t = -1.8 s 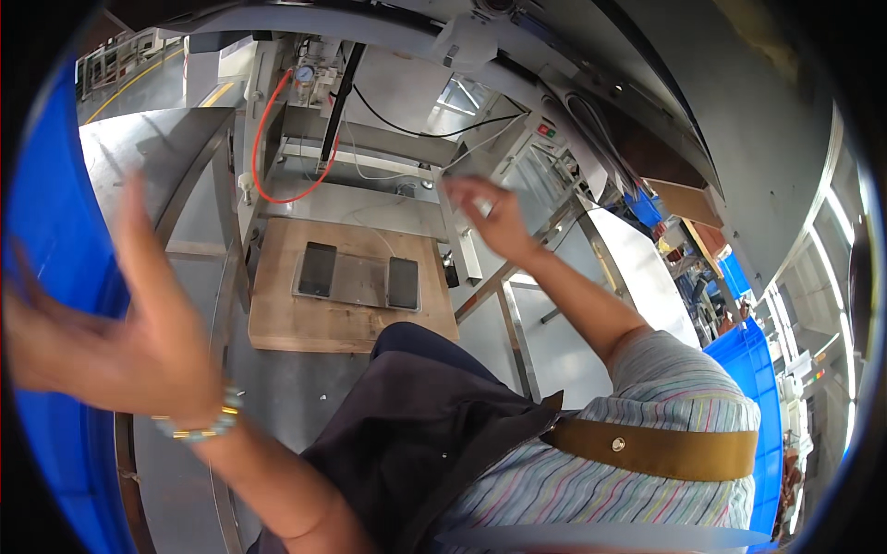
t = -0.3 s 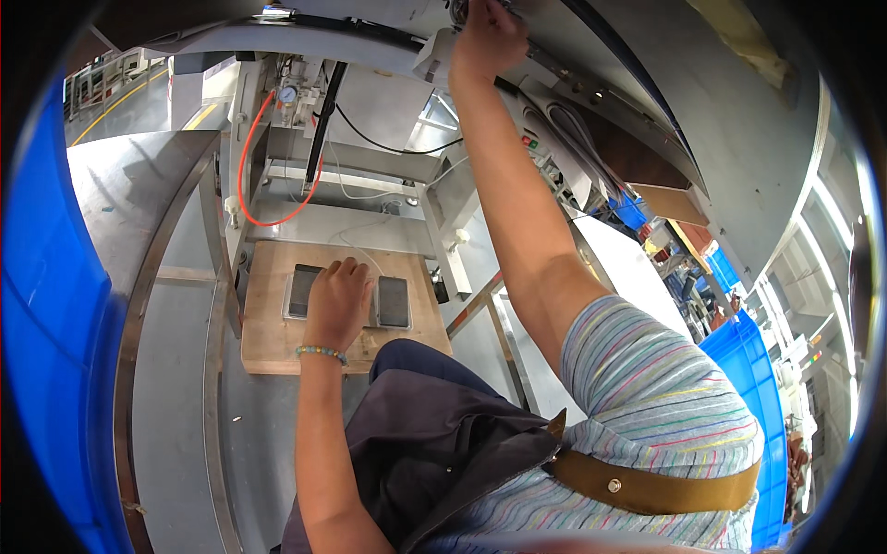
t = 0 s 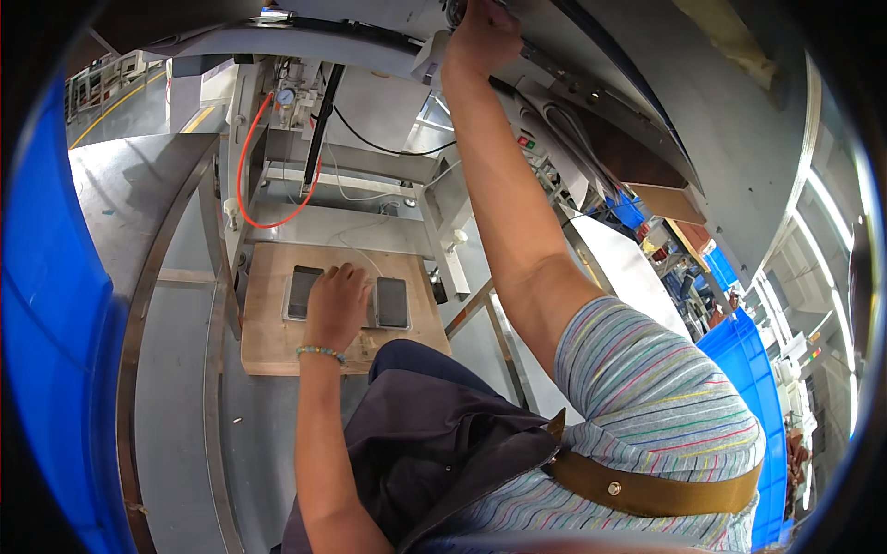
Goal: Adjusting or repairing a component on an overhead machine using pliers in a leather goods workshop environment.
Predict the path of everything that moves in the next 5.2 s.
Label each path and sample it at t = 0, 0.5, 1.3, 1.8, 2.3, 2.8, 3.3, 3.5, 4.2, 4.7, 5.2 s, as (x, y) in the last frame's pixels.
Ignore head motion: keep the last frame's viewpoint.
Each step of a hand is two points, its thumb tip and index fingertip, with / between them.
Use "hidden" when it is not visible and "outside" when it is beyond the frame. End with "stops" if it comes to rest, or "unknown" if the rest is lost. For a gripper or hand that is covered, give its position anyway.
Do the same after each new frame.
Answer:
left hand: (365, 288)/(362, 281) (363, 294)/(359, 287) (360, 301)/(355, 293) (360, 304)/(356, 297) (361, 308)/(355, 303) (360, 311)/(352, 304) (358, 314)/(350, 306) (359, 312)/(351, 305) (355, 264)/(370, 250) (354, 270)/(367, 267) (350, 263)/(370, 270)
right hand: (479, 2)/(478, 5) (485, 9)/(489, 14) (490, 24)/(488, 25) (400, 127)/(392, 117) (483, 13)/(484, 16) (489, 7)/(488, 15) (475, 62)/(466, 59) (448, 116)/(433, 112) (366, 321)/(350, 270) (372, 324)/(360, 297) (365, 332)/(357, 294)

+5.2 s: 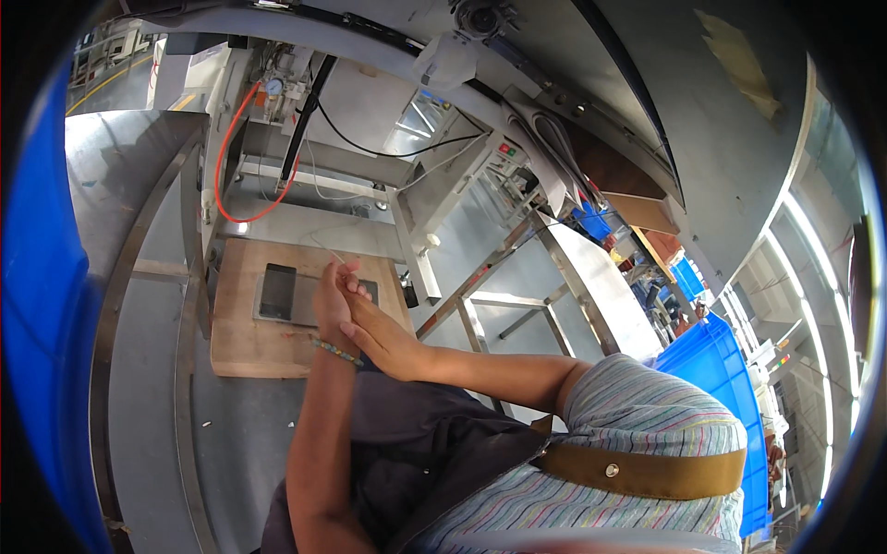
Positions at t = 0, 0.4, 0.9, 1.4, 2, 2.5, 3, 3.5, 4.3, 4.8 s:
left hand: (333, 258)/(353, 266) (318, 248)/(336, 249) (293, 254)/(308, 249) (289, 254)/(303, 249) (290, 256)/(303, 251) (287, 258)/(300, 253) (287, 262)/(300, 259) (287, 250)/(301, 243) (285, 260)/(296, 253) (281, 269)/(292, 261)
right hand: (350, 328)/(342, 288) (407, 224)/(400, 193) (471, 70)/(479, 35) (495, 64)/(489, 35) (496, 58)/(505, 38) (491, 36)/(494, 30) (502, 107)/(500, 95) (529, 236)/(522, 212) (490, 284)/(489, 282) (462, 274)/(465, 275)

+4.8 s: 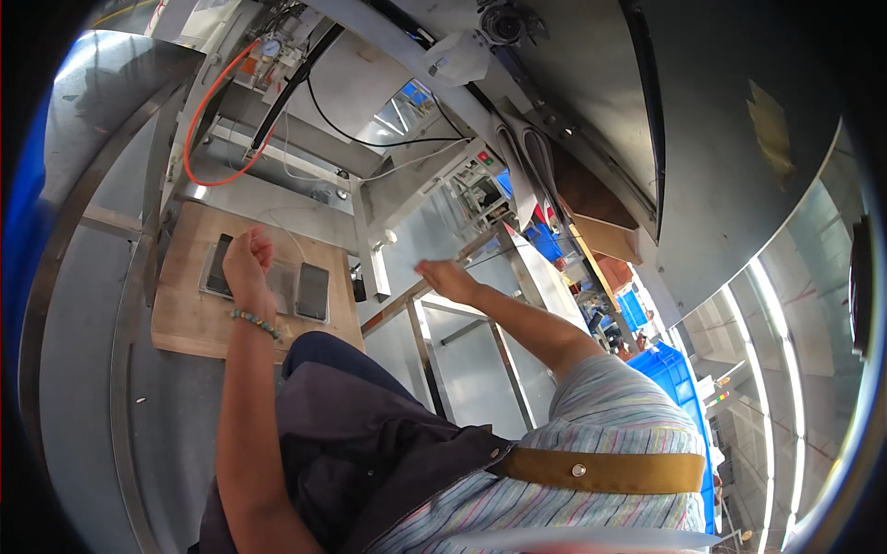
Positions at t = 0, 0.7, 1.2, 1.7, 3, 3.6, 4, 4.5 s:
right hand: (432, 271)/(434, 272) (546, 62)/(528, 68) (547, 56)/(533, 66) (549, 51)/(535, 60) unknown

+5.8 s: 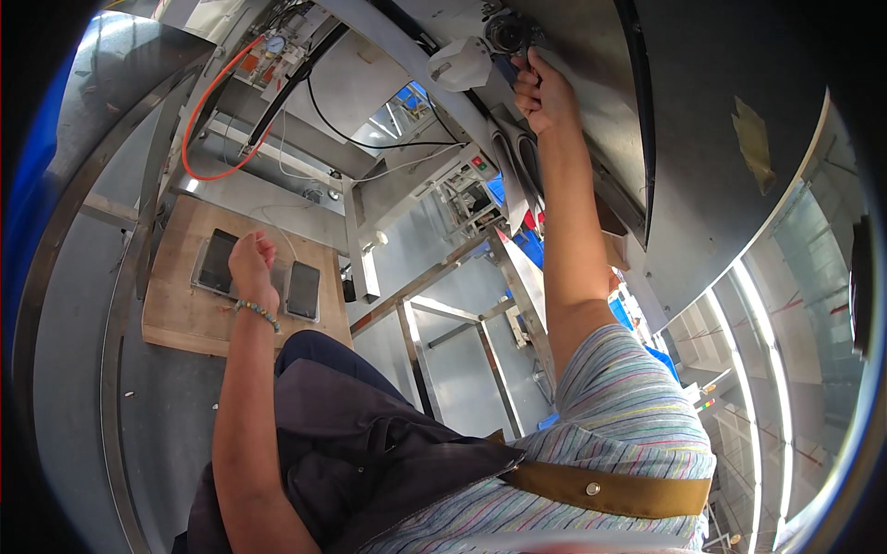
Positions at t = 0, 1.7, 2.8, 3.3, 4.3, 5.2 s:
small black-handled metal pliers: hidden (498, 55) (498, 58) (500, 57) (483, 59) (353, 165)
left hand: (253, 233)/(262, 231) (248, 242)/(259, 238) (246, 242)/(258, 240) (245, 242)/(256, 240) (247, 242)/(257, 241) (313, 169)/(321, 161)

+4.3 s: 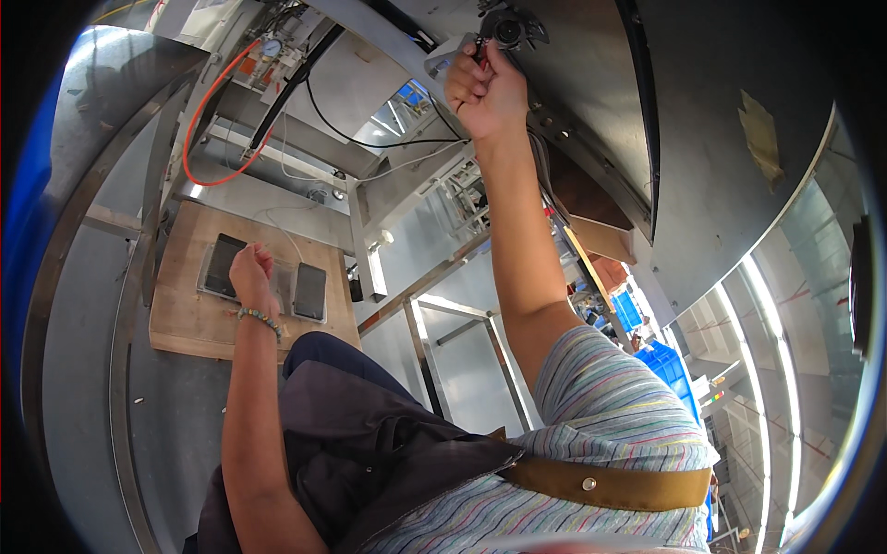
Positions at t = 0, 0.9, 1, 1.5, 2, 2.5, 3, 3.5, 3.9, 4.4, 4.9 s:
small black-handled metal pliers: (480, 54) (351, 167) (353, 168) (503, 59) (500, 52) (491, 44) (496, 57) (494, 51) (495, 57) (492, 49) (493, 44)
left hand: (250, 246)/(260, 245) (310, 173)/(319, 164) (299, 172)/(307, 161) (242, 193)/(247, 185) (248, 202)/(254, 194) (247, 204)/(251, 197) stops
right hand: (496, 41)/(476, 53) (343, 184)/(353, 171) (348, 182)/(362, 172) (516, 38)/(508, 46) (515, 35)/(511, 38) (512, 34)/(504, 33) (517, 44)/(506, 45) (514, 38)/(505, 38) (515, 42)/(505, 44) (512, 36)/(501, 37) (511, 32)/(502, 33)

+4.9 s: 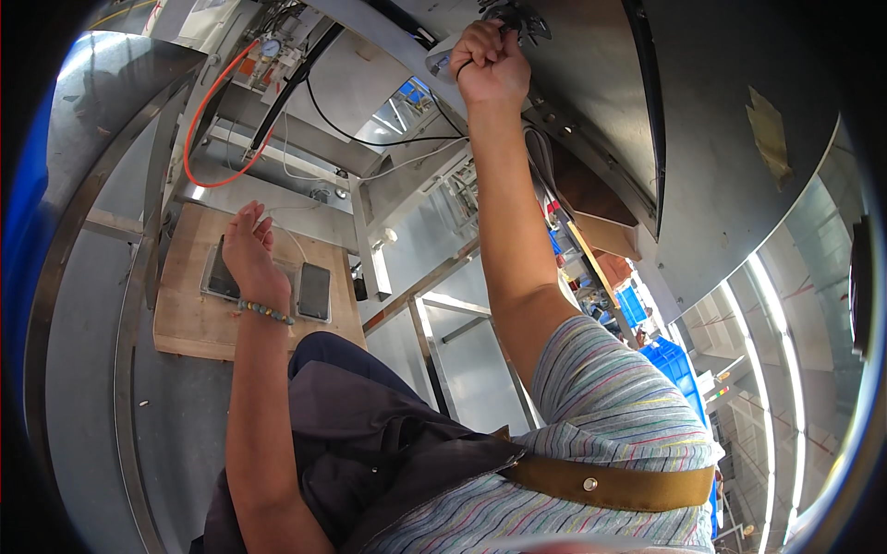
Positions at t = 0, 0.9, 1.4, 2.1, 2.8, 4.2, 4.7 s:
right hand: (513, 27)/(503, 28) (504, 32)/(488, 35) (512, 31)/(500, 34) (503, 29)/(484, 35) (512, 21)/(511, 24) (512, 33)/(499, 32) (513, 31)/(509, 35)

